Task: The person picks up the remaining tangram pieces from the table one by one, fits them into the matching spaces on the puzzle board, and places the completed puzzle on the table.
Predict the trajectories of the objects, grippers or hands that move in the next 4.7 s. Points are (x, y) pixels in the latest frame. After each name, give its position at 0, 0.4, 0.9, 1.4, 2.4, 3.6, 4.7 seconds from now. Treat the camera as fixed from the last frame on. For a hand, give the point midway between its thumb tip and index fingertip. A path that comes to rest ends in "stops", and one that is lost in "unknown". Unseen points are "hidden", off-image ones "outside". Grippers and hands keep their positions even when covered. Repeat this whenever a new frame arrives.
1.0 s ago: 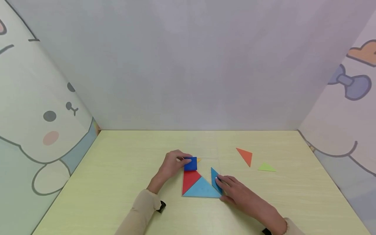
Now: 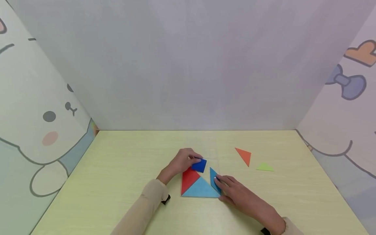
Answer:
left hand: (201, 161) (203, 161) (203, 162) (204, 164) (205, 169) (202, 175) (203, 177)

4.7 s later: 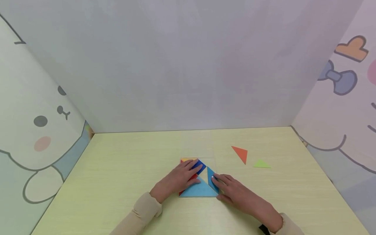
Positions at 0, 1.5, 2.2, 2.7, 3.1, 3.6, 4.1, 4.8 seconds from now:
left hand: (201, 177) (185, 181) stops
right hand: (215, 191) (215, 191) (230, 175) (239, 169) (247, 164) (258, 160) (265, 161) (263, 165)

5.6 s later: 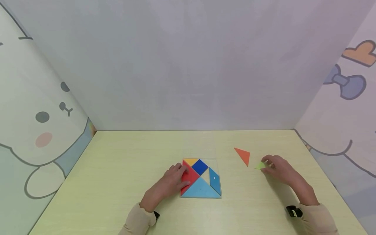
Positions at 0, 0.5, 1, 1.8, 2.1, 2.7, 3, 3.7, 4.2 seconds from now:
small green triangle tangram piece: (263, 166) (261, 166) (259, 167) (255, 169) (253, 169) (246, 170) (242, 171) (232, 172) (226, 173)
right hand: (265, 168) (264, 170) (264, 169) (260, 169) (256, 169) (249, 170) (245, 170) (234, 171) (226, 171)

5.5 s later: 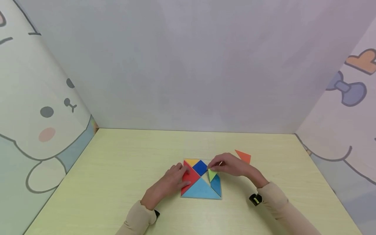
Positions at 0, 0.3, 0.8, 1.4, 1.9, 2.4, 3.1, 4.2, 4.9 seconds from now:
right hand: (211, 172) (209, 173) (206, 175) (204, 176) (204, 178) (205, 179) (206, 178) (207, 177) (215, 167)

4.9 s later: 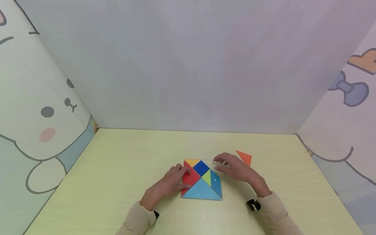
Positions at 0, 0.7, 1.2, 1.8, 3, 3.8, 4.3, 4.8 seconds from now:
right hand: (216, 167) (230, 159) (238, 157) (243, 158) (247, 160) stops

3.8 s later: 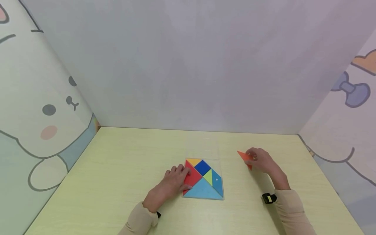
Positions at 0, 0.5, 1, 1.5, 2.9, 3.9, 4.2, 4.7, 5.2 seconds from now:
orange triangle tangram piece: (247, 159) (247, 159) (247, 159) (247, 160) (241, 162) (231, 164) (227, 164) (222, 164) (216, 166)
right hand: (248, 161) (248, 160) (247, 161) (247, 161) (242, 159) (231, 161) (228, 161) (221, 161) (215, 162)

